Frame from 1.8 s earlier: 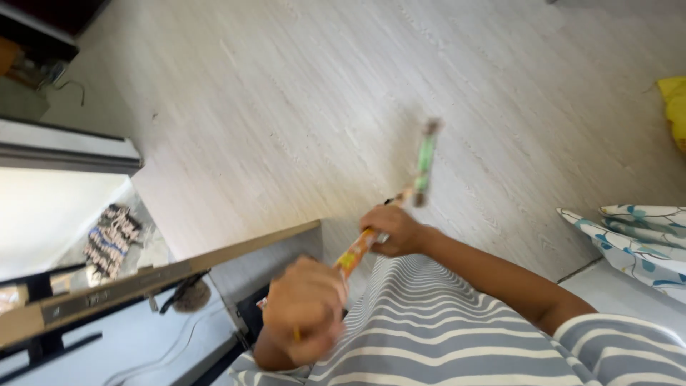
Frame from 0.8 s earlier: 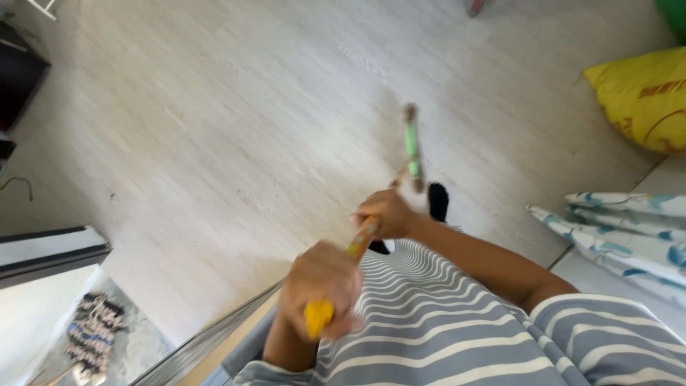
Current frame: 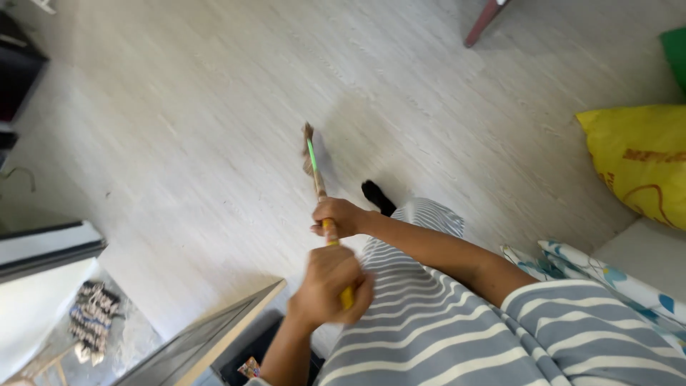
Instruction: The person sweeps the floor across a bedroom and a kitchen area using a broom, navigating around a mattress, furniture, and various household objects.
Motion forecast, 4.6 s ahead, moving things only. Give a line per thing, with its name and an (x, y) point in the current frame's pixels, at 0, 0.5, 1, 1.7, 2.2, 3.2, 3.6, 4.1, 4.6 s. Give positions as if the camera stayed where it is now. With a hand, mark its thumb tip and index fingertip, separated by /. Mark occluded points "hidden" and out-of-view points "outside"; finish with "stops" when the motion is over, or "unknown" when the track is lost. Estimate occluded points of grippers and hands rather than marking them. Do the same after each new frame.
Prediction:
broom with orange handle and green head: (322, 194) (403, 71) (257, 78) outside outside outside outside outside outside
left hand: (367, 277)/(350, 286) (370, 106)/(361, 118) (337, 83)/(330, 84) outside outside outside outside outside outside
right hand: (312, 233)/(326, 225) (385, 118)/(389, 111) (282, 117)/(283, 108) (349, 53)/(357, 43) outside outside outside outside outside

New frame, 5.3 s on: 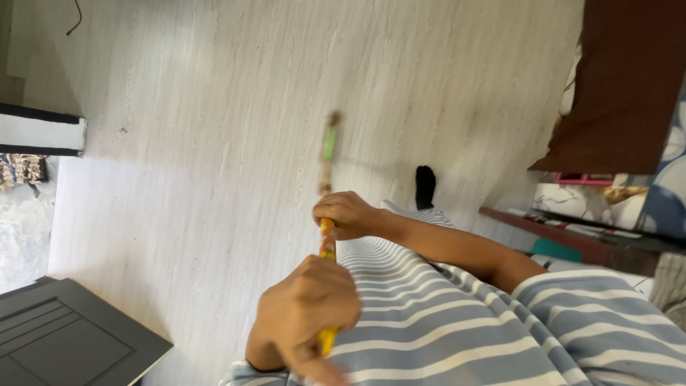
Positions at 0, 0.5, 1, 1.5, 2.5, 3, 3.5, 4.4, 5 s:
broom with orange handle and green head: (325, 189) (526, 89) (401, 75) (473, 21) outside outside outside outside outside
left hand: (356, 364)/(332, 325) (522, 118)/(505, 129) (523, 107)/(500, 112) (449, 27)/(431, 41) outside outside outside outside outside
right hand: (323, 230)/(324, 223) (483, 138)/(488, 132) (389, 136)/(394, 132) (439, 87)/(442, 83) outside outside outside outside outside

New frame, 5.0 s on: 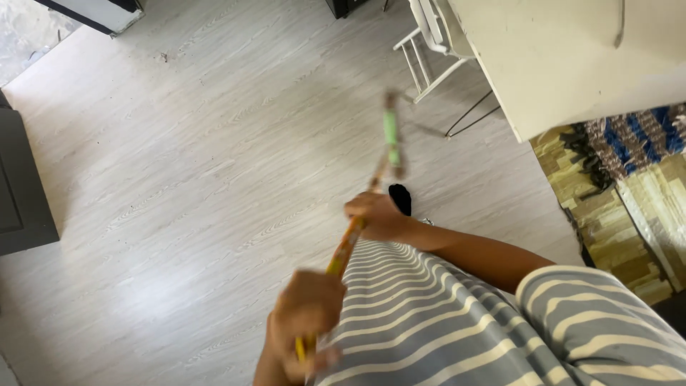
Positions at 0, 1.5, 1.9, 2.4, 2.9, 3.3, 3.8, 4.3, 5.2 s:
broom with orange handle and green head: (373, 187) outside outside outside outside outside outside outside outside
left hand: (353, 322)/(331, 321) (140, 26)/(120, 31) outside outside outside outside outside outside outside
right hand: (357, 224)/(357, 220) (237, 74)/(238, 66) (232, 24)/(232, 15) outside outside (150, 4)/outside outside outside outside

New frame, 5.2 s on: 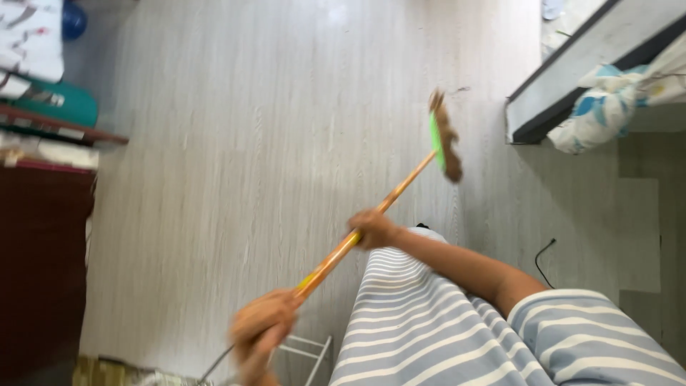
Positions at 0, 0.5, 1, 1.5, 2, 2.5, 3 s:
broom with orange handle and green head: (386, 204) (310, 298) (268, 249) (218, 216) (118, 267) (129, 247) (14, 256)
left hand: (280, 335)/(275, 335) outside (140, 377)/(153, 381) (163, 265)/(155, 289) outside (51, 320)/(47, 336) outside
right hand: (346, 239)/(357, 234) (331, 325)/(328, 322) (285, 287)/(280, 283) (255, 249)/(253, 243) (152, 320)/(152, 316) (184, 278)/(179, 271) (69, 297)/(65, 293)

